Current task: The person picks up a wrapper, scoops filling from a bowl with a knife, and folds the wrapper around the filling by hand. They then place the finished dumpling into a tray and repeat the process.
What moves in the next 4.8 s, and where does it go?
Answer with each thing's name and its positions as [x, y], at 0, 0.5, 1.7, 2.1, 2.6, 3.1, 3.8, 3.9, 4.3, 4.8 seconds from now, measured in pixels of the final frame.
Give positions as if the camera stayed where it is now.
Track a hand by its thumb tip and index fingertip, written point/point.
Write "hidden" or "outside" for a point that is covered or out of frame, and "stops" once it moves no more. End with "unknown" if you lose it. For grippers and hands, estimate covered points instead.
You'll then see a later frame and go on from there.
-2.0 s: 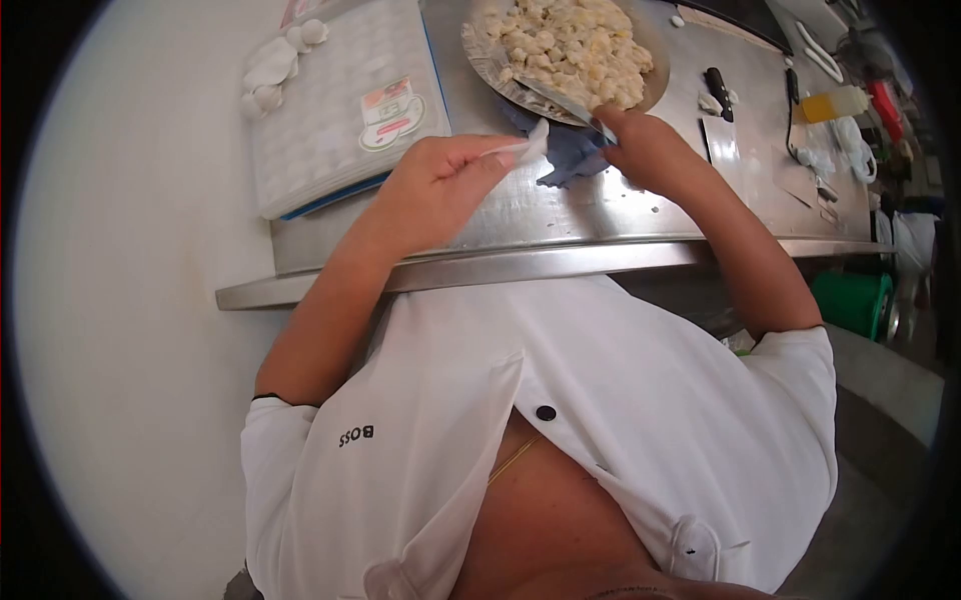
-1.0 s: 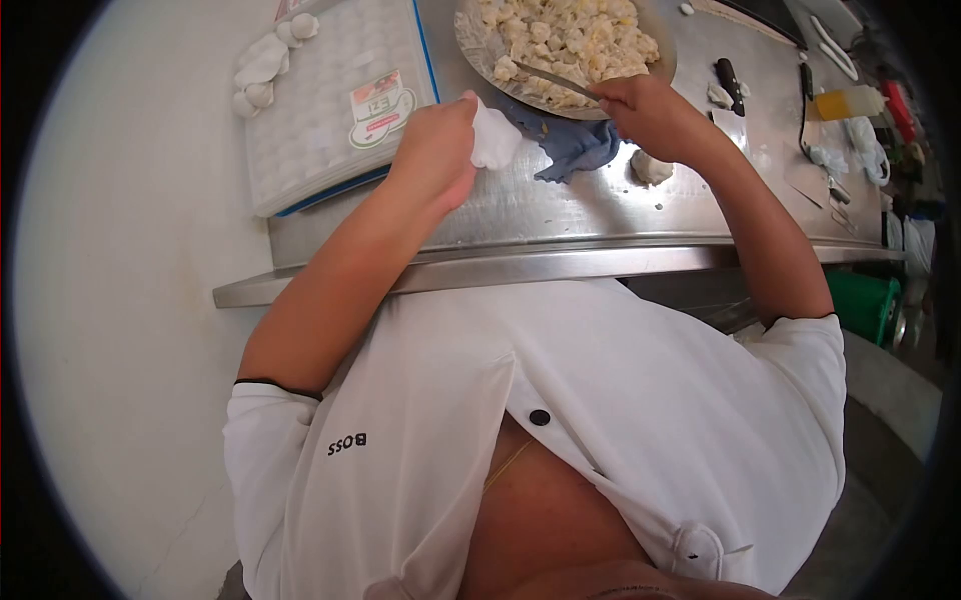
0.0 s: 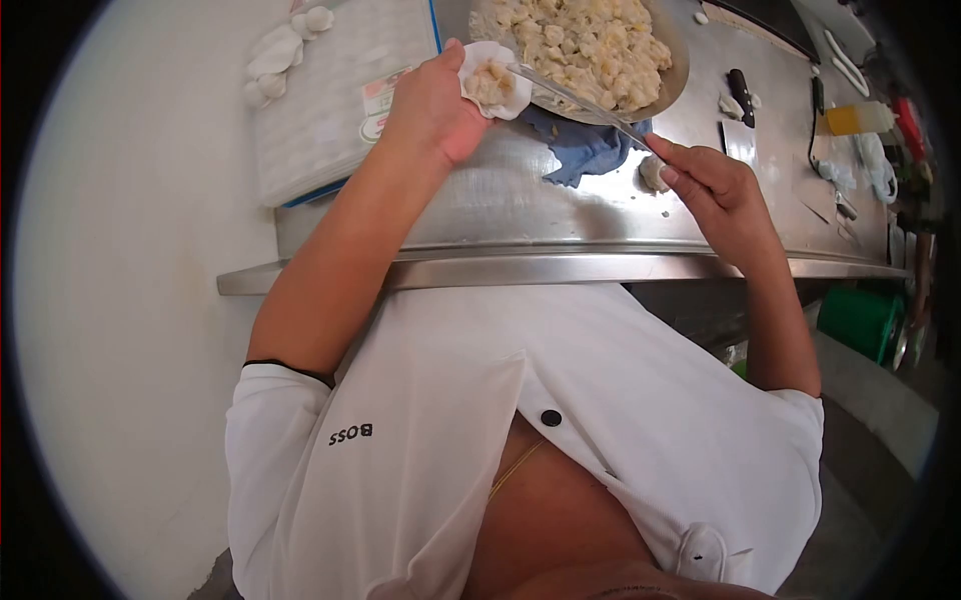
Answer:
white dumpling wrapper: [494, 81] [508, 87] [506, 100] [514, 86] [487, 72] [479, 81] [490, 85] [491, 88] [497, 104] [498, 105]
metal table knife: [587, 106] [580, 127] [610, 115] hidden hidden hidden hidden hidden hidden hidden
left hand: [451, 42]/[488, 45] [472, 37]/[510, 47] [476, 47]/[506, 55] [462, 31]/[515, 36] [432, 32]/[491, 30] [493, 93]/[479, 63] [499, 84]/[486, 61] [499, 86]/[491, 65] [507, 99]/[513, 84] [505, 98]/[511, 85]
right hand: [662, 175]/[648, 143] [653, 182]/[639, 147] [667, 132]/[656, 114] [580, 124]/[586, 105] [522, 108]/[527, 87] [533, 92]/[533, 92] [541, 86]/[536, 77] [533, 97]/[531, 94] [539, 103]/[534, 94] [539, 106]/[535, 90]

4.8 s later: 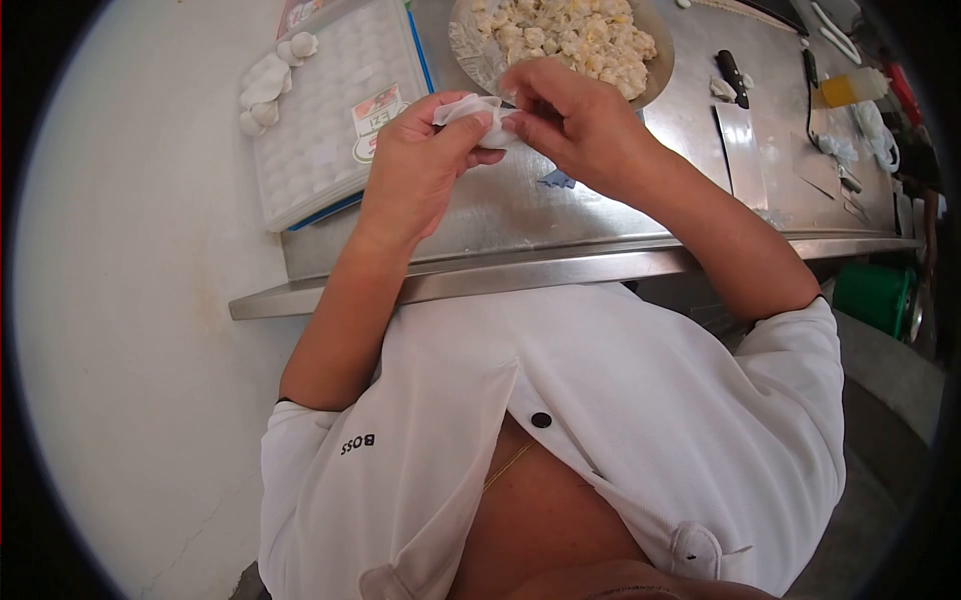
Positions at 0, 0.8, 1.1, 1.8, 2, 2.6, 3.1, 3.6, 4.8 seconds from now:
white dumpling wrapper: [476, 118] [485, 126] [494, 127] [497, 133] [496, 131] [496, 134] [494, 126] [489, 135] [491, 118]
left hand: [481, 111]/[488, 96] [485, 115]/[492, 107] [485, 116]/[492, 107] [487, 118]/[497, 109] [480, 107]/[488, 102] [487, 115]/[493, 112] [468, 103]/[514, 110] [465, 101]/[505, 115] [464, 98]/[503, 102]
right hand: [516, 115]/[510, 99] [517, 122]/[508, 108] [515, 123]/[512, 111] [518, 119]/[510, 103] [518, 120]/[515, 108] [517, 122]/[509, 109] [518, 107]/[504, 106] [504, 121]/[501, 126] [511, 102]/[506, 111]

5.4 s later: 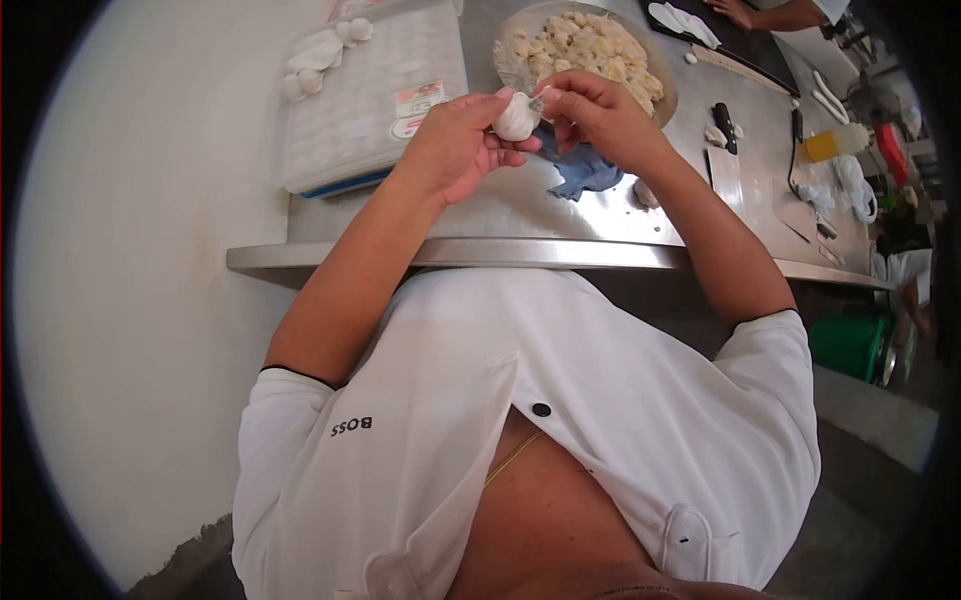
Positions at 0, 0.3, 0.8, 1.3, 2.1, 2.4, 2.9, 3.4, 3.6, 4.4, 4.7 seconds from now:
white dumpling wrapper: [517, 115] [485, 109] hidden hidden hidden hidden hidden [378, 24] stops
white dumpling wrapper: [314, 49] [314, 49] [314, 49] [314, 49] [314, 49] [314, 49] [312, 58] [374, 35] [404, 27] [527, 180] [522, 127]
left hand: [502, 90]/[523, 102] [458, 94]/[482, 94] [416, 63]/[439, 79] [377, 72]/[378, 81] [380, 64]/[388, 74] [363, 60]/[369, 73] [355, 63]/[360, 74] [349, 61]/[358, 72] [347, 58]/[373, 72] [512, 188]/[507, 186] [523, 129]/[526, 116]
right hand: [545, 99]/[538, 108] [530, 118]/[520, 123] [434, 100]/[437, 69] [384, 23]/[398, 21] [360, 29]/[372, 27] [342, 39]/[346, 34] [320, 45]/[326, 40] outside [367, 9]/[378, 8] [616, 144]/[624, 132] [632, 143]/[626, 140]

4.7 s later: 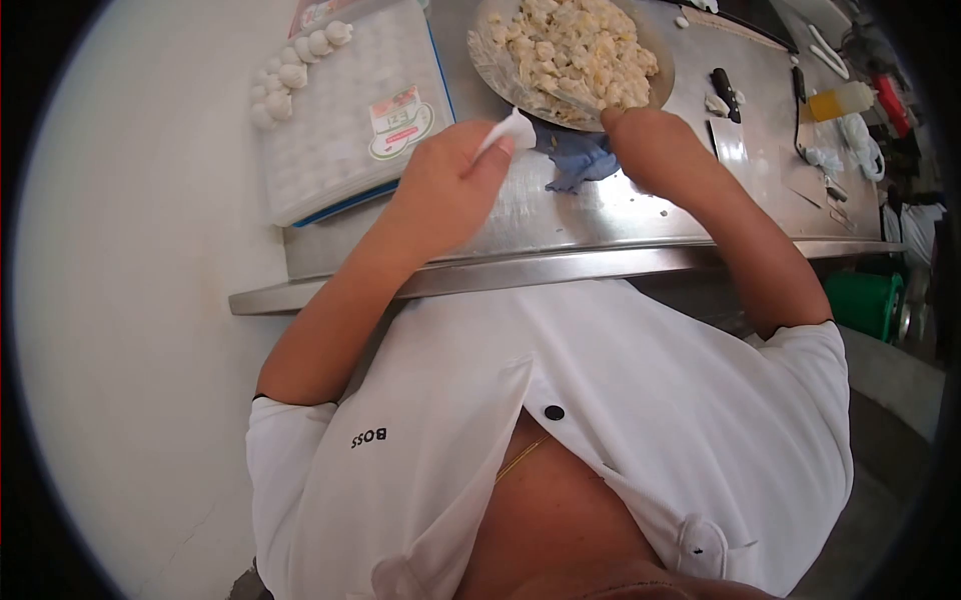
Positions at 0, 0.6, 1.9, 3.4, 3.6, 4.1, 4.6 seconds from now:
white dumpling wrapper: [508, 135] [511, 151] [511, 124] [508, 104] [472, 93] [494, 88] [498, 92]
metal table knife: [577, 105] [590, 98] [577, 121] [569, 126] [597, 127] hidden hidden
left hand: [507, 145]/[510, 126] [502, 100]/[512, 118] [484, 72]/[501, 90] [479, 53]/[507, 61] [440, 48]/[472, 54] [453, 34]/[497, 43] [472, 48]/[508, 54]
right hand: [630, 135]/[624, 131] [634, 114]/[631, 115] [624, 146]/[606, 133] [641, 164]/[626, 145] [650, 150]/[640, 137] [554, 121]/[561, 96] [535, 101]/[534, 91]

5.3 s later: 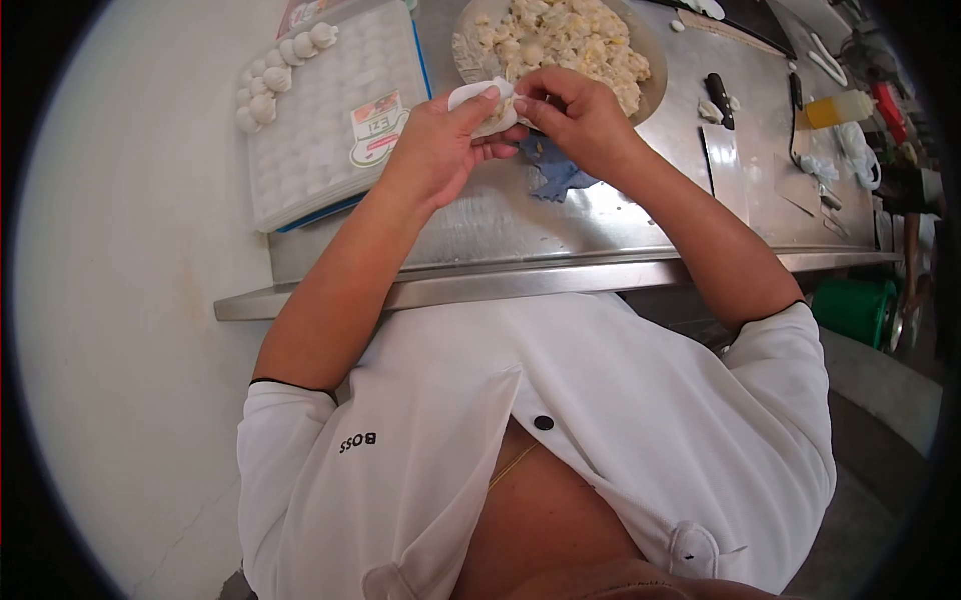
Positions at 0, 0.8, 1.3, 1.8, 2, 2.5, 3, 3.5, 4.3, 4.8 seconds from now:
white dumpling wrapper: [486, 106] [490, 109] [501, 108] [496, 116] [501, 120] [504, 119] [508, 118] [512, 116] stops
left hand: [488, 86]/[506, 90] [491, 92]/[505, 97] [495, 89]/[506, 97] [510, 106]/[504, 100] [504, 105]/[501, 100] [507, 103]/[507, 101] [509, 104]/[511, 100] [505, 103]/[508, 98] [491, 96]/[519, 103] [495, 95]/[520, 102]

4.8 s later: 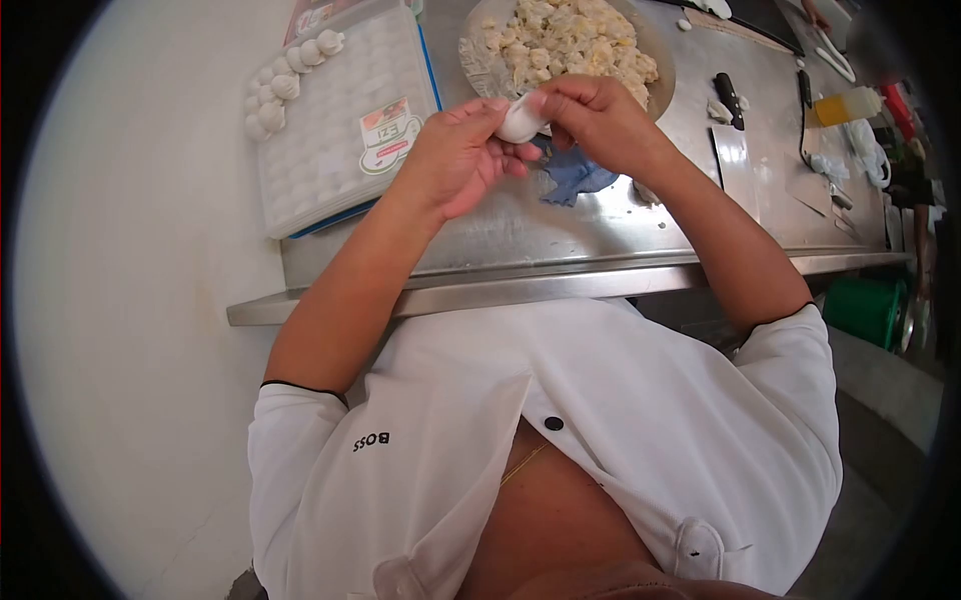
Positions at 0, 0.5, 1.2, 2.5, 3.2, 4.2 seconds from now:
white dumpling wrapper: [521, 118] [517, 107] [513, 113] [304, 122] [280, 105] [280, 106]
left hand: [501, 102]/[527, 108] [491, 84]/[502, 79] [500, 83]/[522, 96] [257, 133]/[252, 129] [285, 117]/[266, 100] [289, 112]/[259, 98]
right hand: [536, 97]/[538, 115] [534, 98]/[532, 111] [531, 99]/[526, 106] [298, 121]/[316, 113] [280, 104]/[293, 98] [312, 49]/[325, 36]

